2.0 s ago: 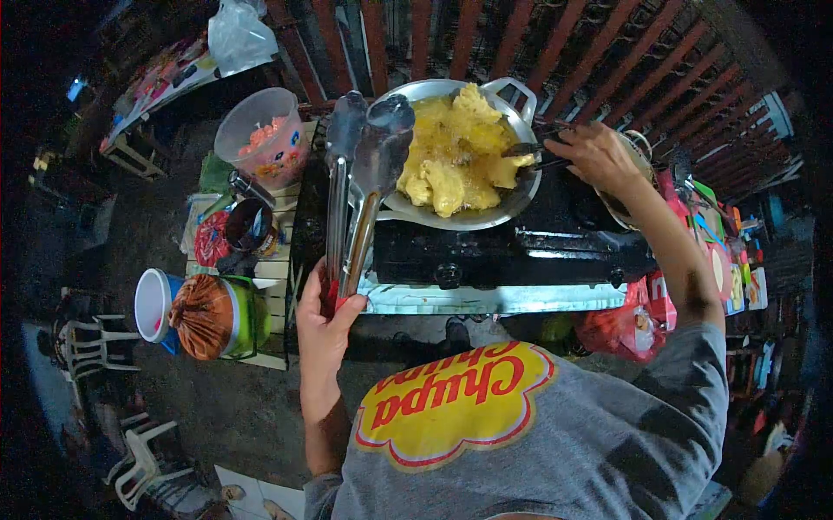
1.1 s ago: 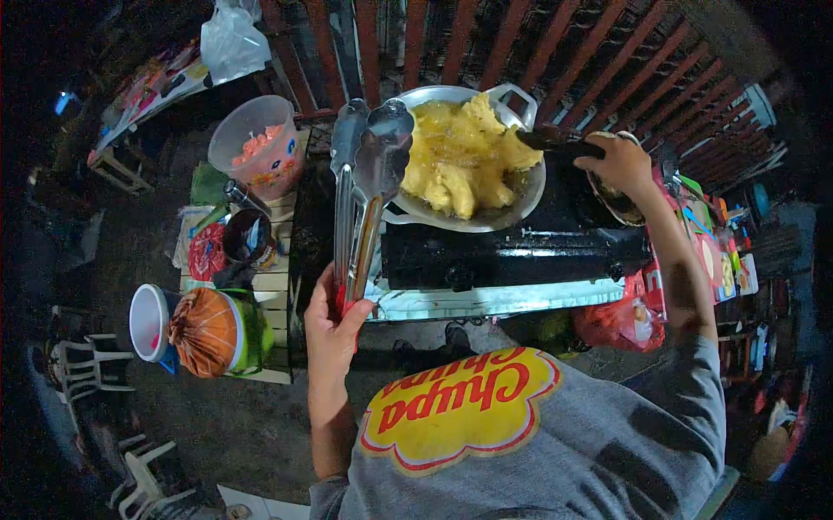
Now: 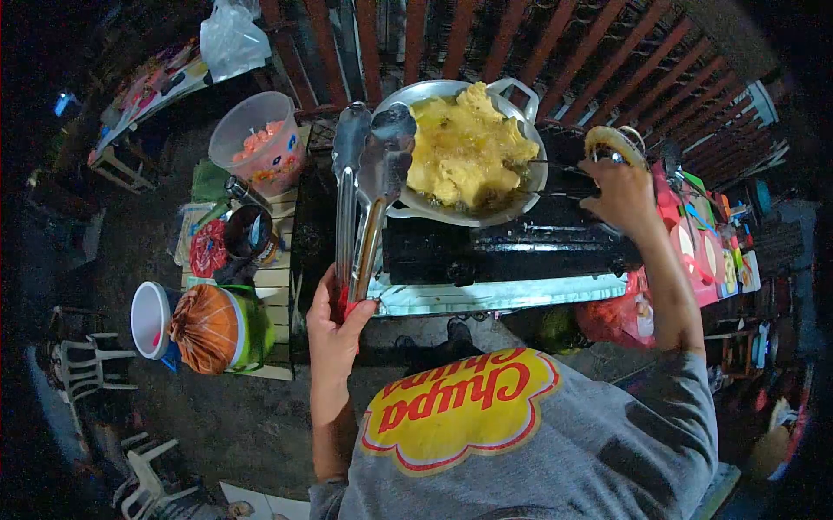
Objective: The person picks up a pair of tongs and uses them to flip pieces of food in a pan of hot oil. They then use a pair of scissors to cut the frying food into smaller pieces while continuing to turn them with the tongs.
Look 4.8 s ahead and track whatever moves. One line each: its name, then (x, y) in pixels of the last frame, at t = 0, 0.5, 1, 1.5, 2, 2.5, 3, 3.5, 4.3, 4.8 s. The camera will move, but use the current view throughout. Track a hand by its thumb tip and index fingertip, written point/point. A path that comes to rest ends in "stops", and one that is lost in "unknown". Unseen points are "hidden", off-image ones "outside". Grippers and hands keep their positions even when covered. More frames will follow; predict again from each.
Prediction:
steel tongs with red handle: (363, 204) (367, 206) (369, 202) (360, 199) (357, 199) (358, 199) (379, 191) (382, 195) (363, 202) (370, 206)
black tongs: (553, 179) (494, 118) (486, 116) (477, 110) (496, 112) (490, 122) (549, 151) (546, 132) (547, 188) (549, 177)
left hand: (374, 301)/(345, 263) (380, 300)/(348, 261) (382, 293)/(351, 258) (376, 288)/(345, 255) (374, 287)/(343, 252) (375, 286)/(346, 252) (394, 280)/(363, 246) (399, 282)/(367, 249) (385, 293)/(352, 260) (388, 294)/(357, 262)
right hand: (589, 207)/(585, 168) (505, 135)/(525, 118) (506, 125)/(520, 113) (506, 115)/(511, 110) (520, 127)/(517, 99) (512, 137)/(510, 110) (578, 174)/(572, 139) (573, 154)/(564, 117) (579, 216)/(574, 169) (572, 207)/(572, 164)

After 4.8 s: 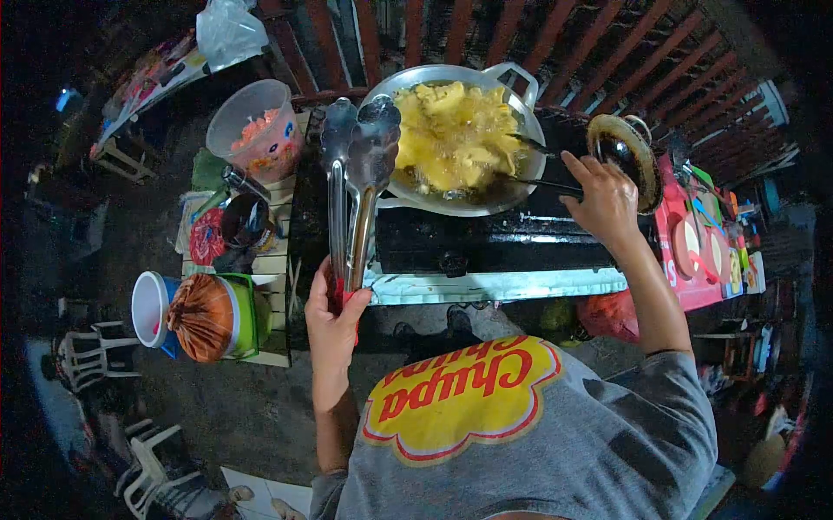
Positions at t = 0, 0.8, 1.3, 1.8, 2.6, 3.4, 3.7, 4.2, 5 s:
steel tongs with red handle: (353, 198) (355, 199) (350, 201) (349, 201) (326, 202) (339, 197) (336, 201) stops
black tongs: (544, 166) (534, 159) (530, 133) (522, 134) (491, 116) (533, 144) (549, 144) (547, 145) (526, 176)
thick yellow fritter piece: (474, 162) (474, 162) (474, 162) (474, 162) (474, 162) (474, 162) (473, 170) (450, 177) (450, 177)
left hand: (369, 288)/(340, 254) (370, 288)/(341, 253) (367, 292)/(338, 257) (367, 290)/(336, 255) (349, 290)/(321, 257) (362, 289)/(330, 254) (353, 290)/(326, 258) stops
right hand: (569, 198)/(569, 153) (569, 190)/(556, 147) (565, 161)/(548, 119) (549, 147)/(551, 147) (517, 139)/(525, 110) (566, 167)/(549, 136) (582, 166)/(567, 132) (580, 152)/(578, 147) (558, 209)/(549, 168)

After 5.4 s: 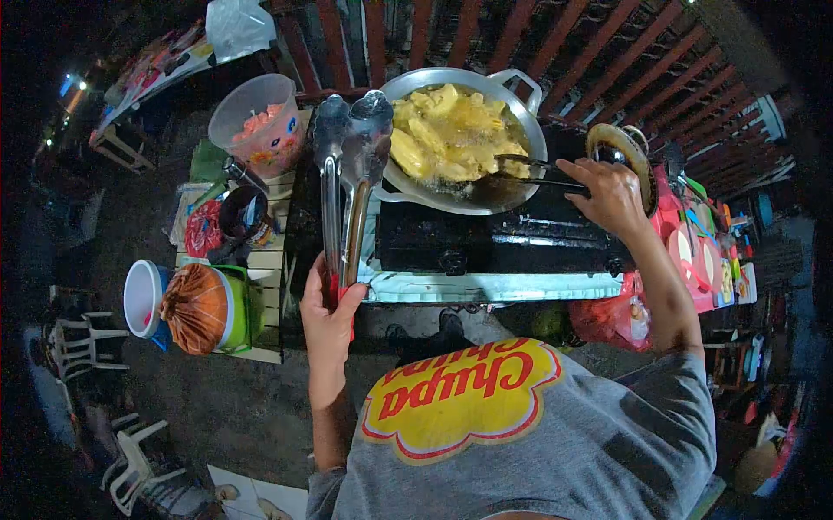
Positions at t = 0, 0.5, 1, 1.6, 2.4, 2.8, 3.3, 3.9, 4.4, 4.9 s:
steel tongs with red handle: (346, 192) (347, 194) (348, 191) (345, 188) (327, 195) (336, 191) (335, 199) (325, 210) (316, 212) (324, 208)
black tongs: (536, 172) (528, 160) (581, 128) (563, 151) (525, 183) (525, 186) (495, 163) (471, 141) (483, 124) (542, 140)
ragged yellow fritter piece: (505, 159) (502, 159) (526, 106) (511, 125) (511, 125) (511, 125) (511, 125) (511, 125) hidden hidden
left hand: (362, 284)/(331, 250) (365, 284)/(334, 251) (362, 281)/(335, 246) (361, 277)/(332, 243) (348, 283)/(319, 254) (356, 282)/(324, 250) (355, 289)/(324, 257) (350, 297)/(315, 265) (340, 302)/(312, 268) (347, 295)/(317, 262)
right hand: (572, 200)/(562, 160) (564, 189)/(551, 153) (600, 158)/(601, 142) (580, 175)/(595, 157) (558, 205)/(545, 170) (557, 198)/(555, 198) (515, 188)/(525, 160) (488, 162)/(502, 142) (508, 142)/(515, 128) (572, 166)/(572, 133)

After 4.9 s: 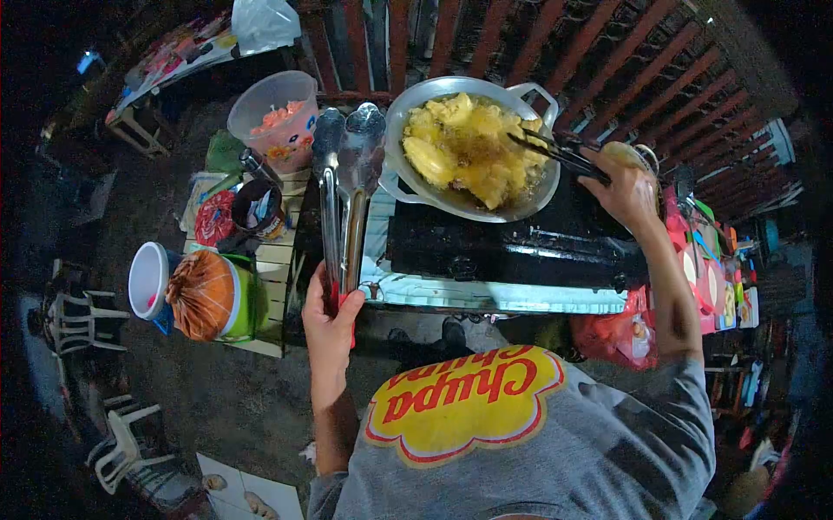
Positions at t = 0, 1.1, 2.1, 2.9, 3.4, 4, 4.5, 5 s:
steel tongs with red handle: (342, 203) (335, 200) (323, 205) (328, 203) (324, 211) (322, 210) (325, 207) (328, 205)
black tongs: (557, 153) (504, 185) (494, 142) (515, 152) (497, 158) (473, 149) (494, 153) (480, 125)
oblong yellow fritter piece: (428, 161) (428, 161) (428, 161) (428, 161) (428, 161) (419, 116) (433, 138) (433, 138)
right hand: (584, 180)/(586, 148) (536, 214)/(530, 171) (526, 167)/(524, 139) (545, 174)/(551, 161) (519, 178)/(525, 151) (486, 172)/(495, 149) (522, 163)/(522, 167) (495, 141)/(505, 126)

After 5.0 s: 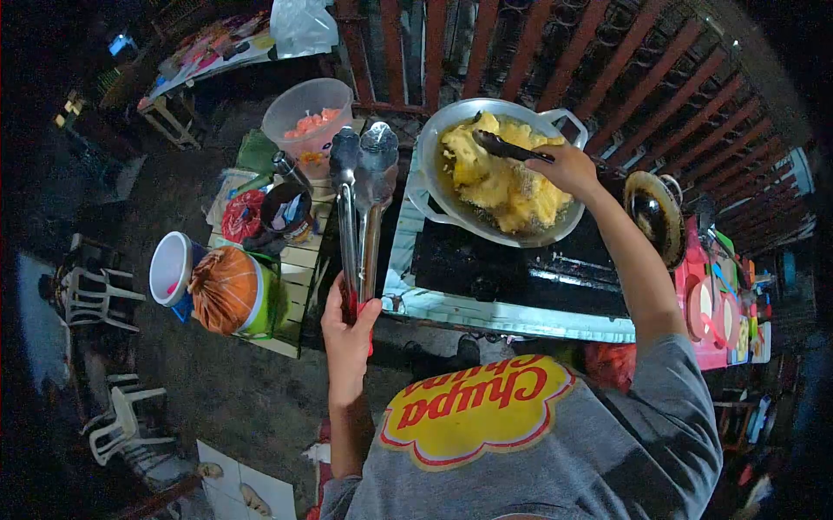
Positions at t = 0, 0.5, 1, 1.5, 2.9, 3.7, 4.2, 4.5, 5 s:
black tongs: (512, 149) (504, 148) (506, 115) (558, 163) (515, 163) (516, 136) (507, 158) (496, 154) (504, 140)
right hand: (525, 167)/(536, 152) (532, 162)/(541, 149) (531, 125)/(538, 123) (579, 185)/(579, 158) (533, 177)/(542, 159) (536, 155)/(531, 126) (529, 169)/(542, 155) (514, 166)/(525, 148) (536, 150)/(538, 144)

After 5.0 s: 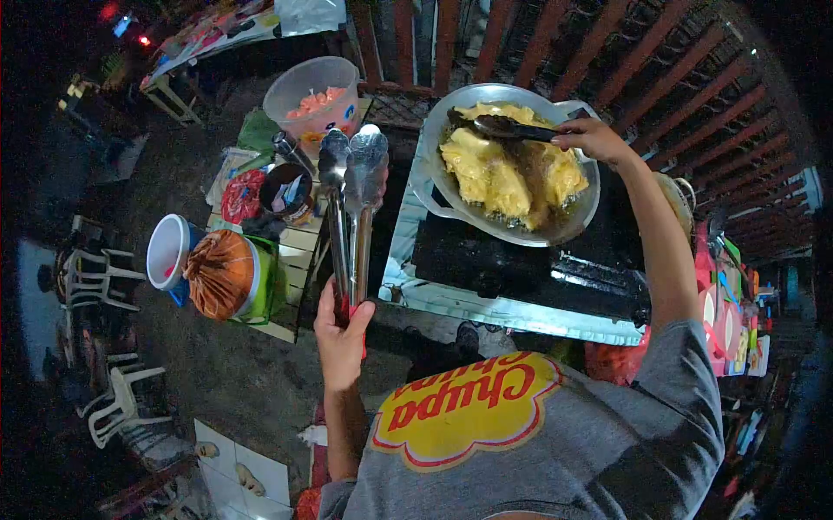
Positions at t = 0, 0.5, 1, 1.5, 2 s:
black tongs: (517, 130) (529, 157) (521, 163) (506, 153) (518, 153)
right hand: (551, 143)/(553, 137) (560, 176)/(557, 151) (542, 184)/(550, 159) (529, 170)/(543, 158) (541, 171)/(549, 154)

